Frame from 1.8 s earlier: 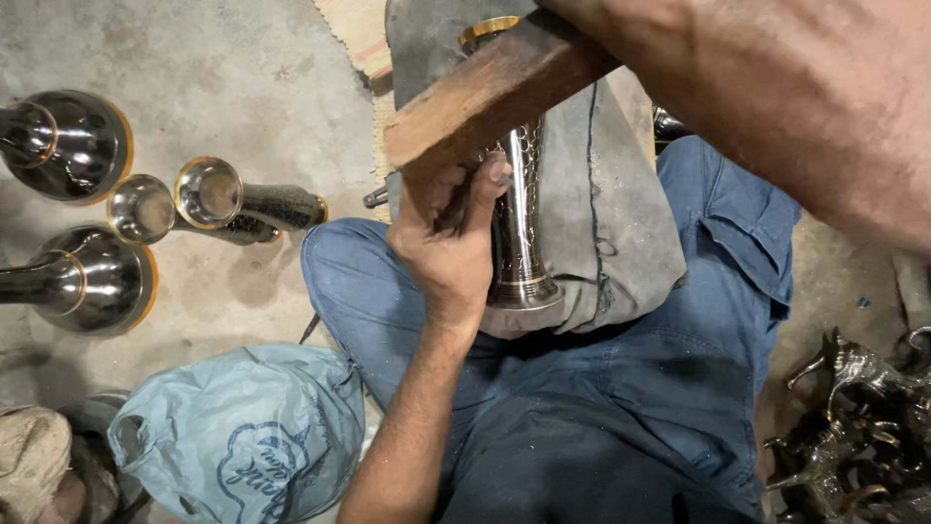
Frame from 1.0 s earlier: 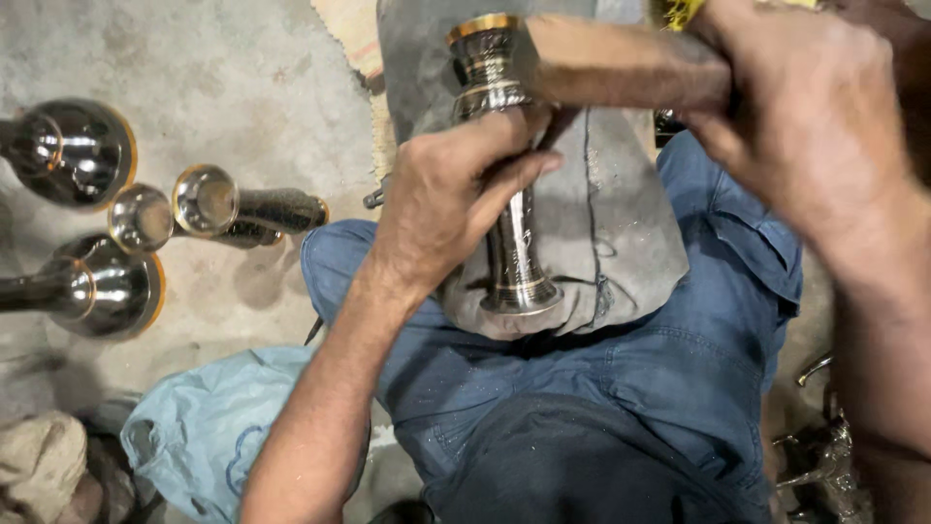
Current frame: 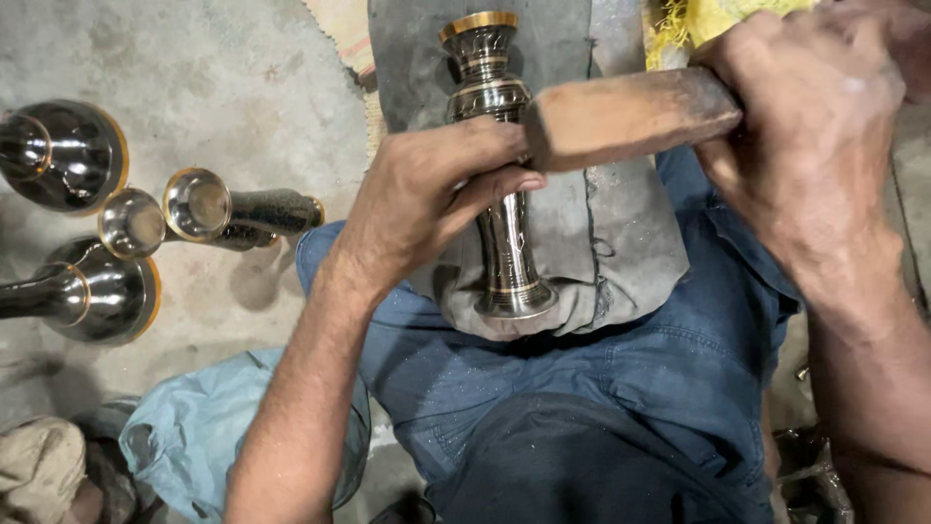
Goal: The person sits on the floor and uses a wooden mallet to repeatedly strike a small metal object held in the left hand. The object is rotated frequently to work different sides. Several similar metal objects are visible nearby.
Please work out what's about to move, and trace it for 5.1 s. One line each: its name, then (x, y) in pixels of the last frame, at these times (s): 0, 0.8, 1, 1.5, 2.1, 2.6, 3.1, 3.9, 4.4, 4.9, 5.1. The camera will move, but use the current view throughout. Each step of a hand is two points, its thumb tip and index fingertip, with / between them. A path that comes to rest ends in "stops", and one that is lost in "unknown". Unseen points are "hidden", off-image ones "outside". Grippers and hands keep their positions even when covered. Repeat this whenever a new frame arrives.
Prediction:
wooden mallet stick: (655, 112) (444, 40) (465, 40) (459, 55) (750, 25) (614, 58) (521, 56) (548, 86) (551, 52) outside (649, 39)
small metal chisel: (516, 157) (438, 165) (423, 174) (473, 129) (540, 116) (506, 132) (458, 153) (460, 186) (481, 138) (519, 113) (507, 99)
left hand: (534, 188)/(533, 143) (470, 177)/(446, 152) (451, 180)/(430, 161) (494, 160)/(470, 115) (536, 167)/(530, 100) (514, 160)/(498, 106) (484, 167)/(443, 136) (477, 162)/(451, 160) (498, 151)/(471, 116) (524, 152)/(511, 109) (527, 134)/(509, 96)
right hand: (707, 98)/(725, 76) (576, 46)/(577, 8) (557, 90)/(559, 1) (484, 113)/(498, 10) (685, 80)/(721, 13) (677, 70)/(703, 26) (630, 23)/outside (627, 2)/outside (656, 18)/outside (672, 88)/(709, 29) (674, 99)/(709, 45)

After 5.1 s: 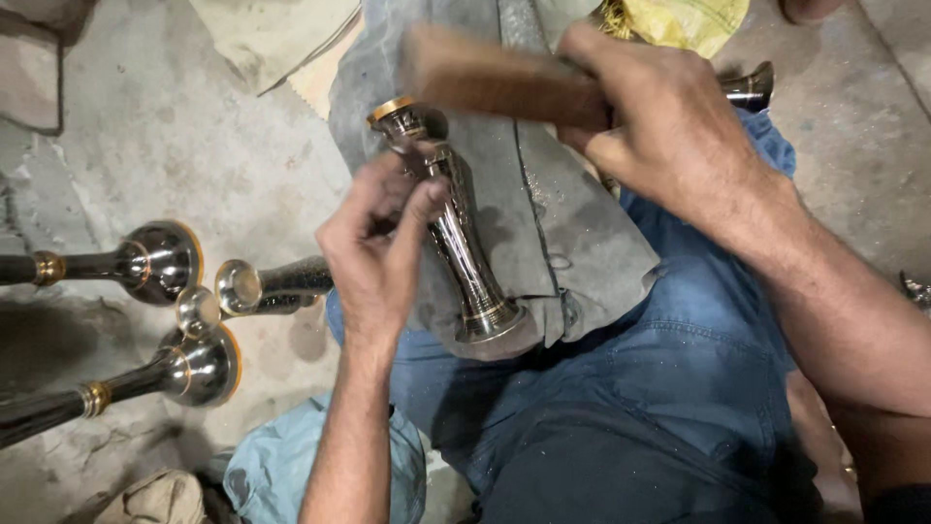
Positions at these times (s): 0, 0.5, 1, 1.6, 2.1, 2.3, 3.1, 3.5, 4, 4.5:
wooden mallet stick: (524, 84) (560, 60) (527, 98) (452, 122) (429, 133) (425, 149) (443, 121) (531, 53) (547, 110) (610, 56)
small metal chisel: (416, 164) (454, 151) (441, 161) (415, 194) (406, 210) (407, 208) (416, 191) (451, 155) (462, 168) (386, 314)
left hand: (441, 187)/(419, 161) (462, 185)/(443, 140) (451, 193)/(422, 149) (435, 202)/(406, 188) (430, 207)/(400, 204) (427, 208)/(402, 216) (440, 198)/(409, 178) (469, 182)/(444, 147) (469, 190)/(448, 151) (399, 319)/(390, 299)
right hand: (567, 123)/(573, 77) (577, 116)/(598, 69) (595, 109)/(583, 54) (530, 78)/(524, 43) (513, 86)/(508, 47) (506, 88)/(502, 50) (543, 88)/(523, 44) (575, 109)/(572, 53) (591, 145)/(593, 83) (606, 112)/(616, 76)

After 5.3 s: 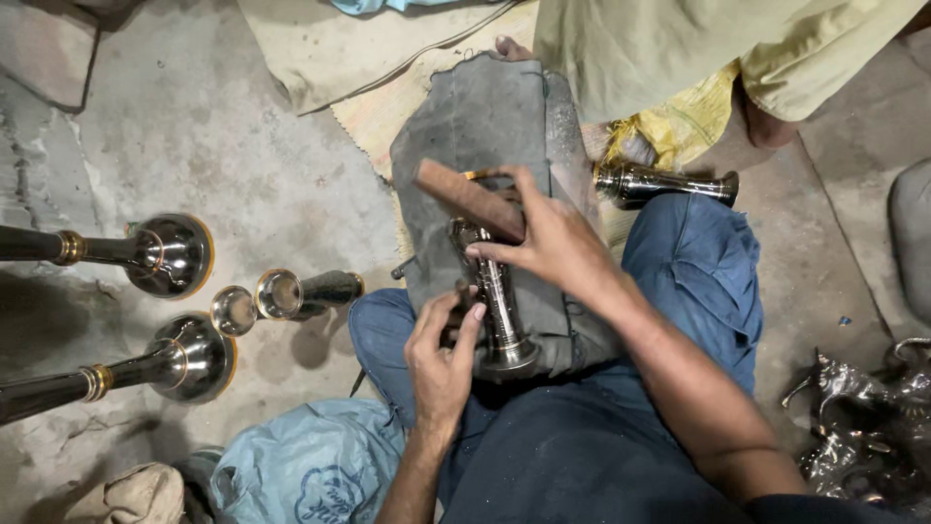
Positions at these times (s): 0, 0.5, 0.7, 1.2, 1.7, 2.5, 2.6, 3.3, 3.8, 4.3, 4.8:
wooden mallet stick: (480, 207) (557, 164) (505, 196) (491, 190) (564, 160) (509, 144) (513, 133) (579, 154) (601, 170) (615, 206) (608, 181)
small metal chisel: (465, 300) (463, 326) (465, 311) (461, 297) (460, 212) (469, 206) (465, 202) (508, 185) (534, 194) (546, 215) (469, 190)
left hand: (473, 311)/(463, 293) (473, 330)/(465, 311) (476, 324)/(463, 298) (474, 310)/(466, 290) (473, 224)/(453, 195) (485, 211)/(461, 191) (485, 210)/(458, 188) (515, 205)/(504, 168) (530, 218)/(528, 185) (538, 237)/(549, 208) (486, 207)/(464, 179)
right hand: (476, 247)/(499, 170) (568, 219)/(572, 147) (504, 248)/(516, 186) (476, 248)/(514, 194) (542, 203)/(569, 162) (557, 142)/(572, 118) (565, 150)/(575, 123) (609, 183)/(623, 145) (612, 213)/(633, 180) (616, 237)/(636, 209) (606, 218)/(624, 190)

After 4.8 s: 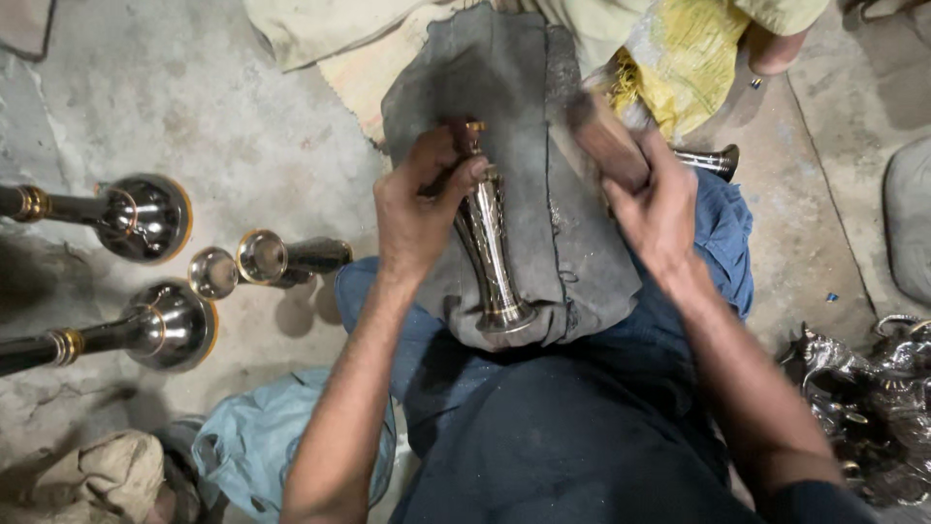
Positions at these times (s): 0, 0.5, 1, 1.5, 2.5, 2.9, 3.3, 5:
wooden mallet stick: (611, 143) (508, 99) (483, 84) (537, 110) (576, 139) (587, 126) (612, 117) hidden
small metal chisel: (465, 144) (463, 156) (449, 165) (483, 162) (506, 172) (472, 154) (489, 154) (429, 188)
left hand: (484, 163)/(461, 132) (480, 173)/(456, 148) (473, 181)/(446, 161) (497, 181)/(477, 145) (507, 198)/(503, 161) (480, 183)/(477, 144) (489, 185)/(491, 146) (444, 190)/(423, 179)
right hand: (606, 182)/(627, 152) (564, 99)/(558, 42) (541, 83)/(546, 63) (584, 124)/(591, 75) (616, 153)/(622, 127) (614, 161)/(629, 126) (615, 153)/(631, 121) unknown

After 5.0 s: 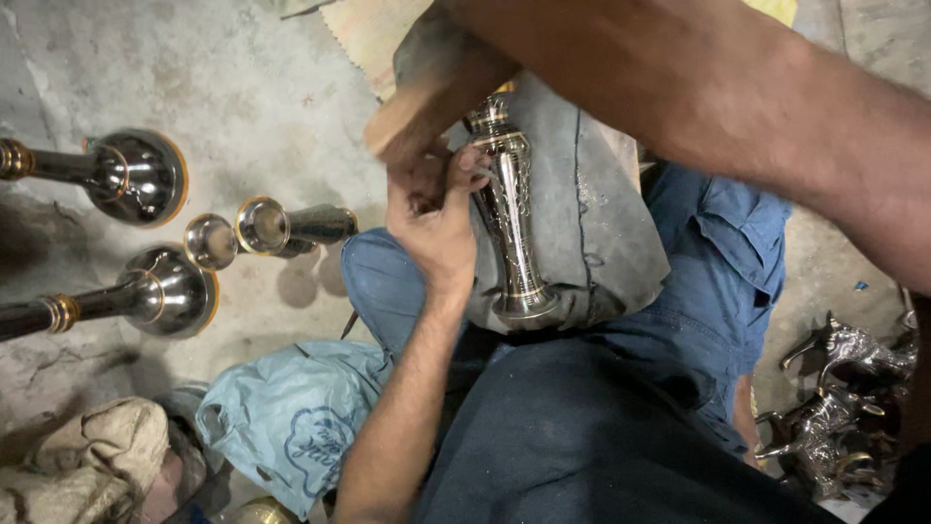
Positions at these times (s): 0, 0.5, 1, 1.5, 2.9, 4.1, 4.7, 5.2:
wooden mallet stick: hidden (458, 87) (607, 66) (678, 79) hidden (600, 106) (637, 183) (643, 200)
small metal chisel: (448, 157) (477, 140) (514, 122) (544, 125) (468, 150) (495, 152) (560, 174) (541, 151)
left hand: (465, 160)/(441, 147) (494, 151)/(469, 143) (522, 149)/(513, 110) (538, 153)/(538, 107) (485, 166)/(465, 141) (515, 171)/(506, 130) (549, 199)/(569, 162) (542, 188)/(564, 149)

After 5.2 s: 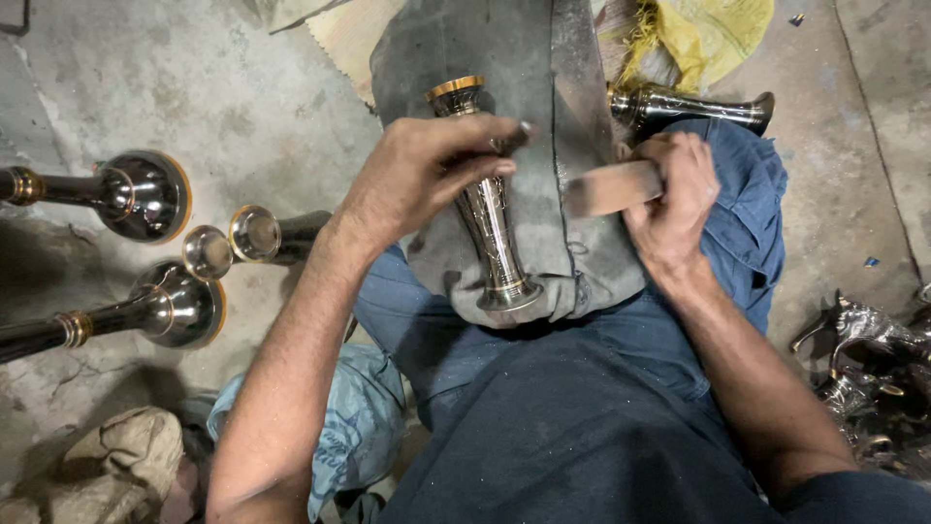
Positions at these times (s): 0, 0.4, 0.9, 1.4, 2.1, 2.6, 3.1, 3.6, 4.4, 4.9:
wooden mallet stick: (621, 186) (684, 161) (658, 113) (563, 117) (587, 225) (568, 182) (511, 120) (518, 137) stops
small metal chisel: (506, 143) (527, 167) (520, 164) (462, 163) (387, 223) (390, 234) (417, 217) (413, 160) (390, 158) (421, 165)
left hand: (510, 179)/(529, 139) (512, 191)/(527, 158) (504, 188)/(516, 153) (486, 172)/(477, 135) (402, 220)/(388, 201) (406, 232)/(392, 211) (431, 221)/(424, 202) (431, 169)/(421, 146) (405, 160)/(390, 136) (436, 169)/(420, 142)
right hand: (624, 161)/(644, 158) (640, 145)/(675, 137) (638, 159)/(662, 126) (614, 134)/(618, 87) (569, 237)/(568, 235) (549, 207)/(545, 206) (487, 180)/(509, 117) (479, 180)/(489, 114) (486, 201)/(494, 128) (490, 183)/(494, 111)

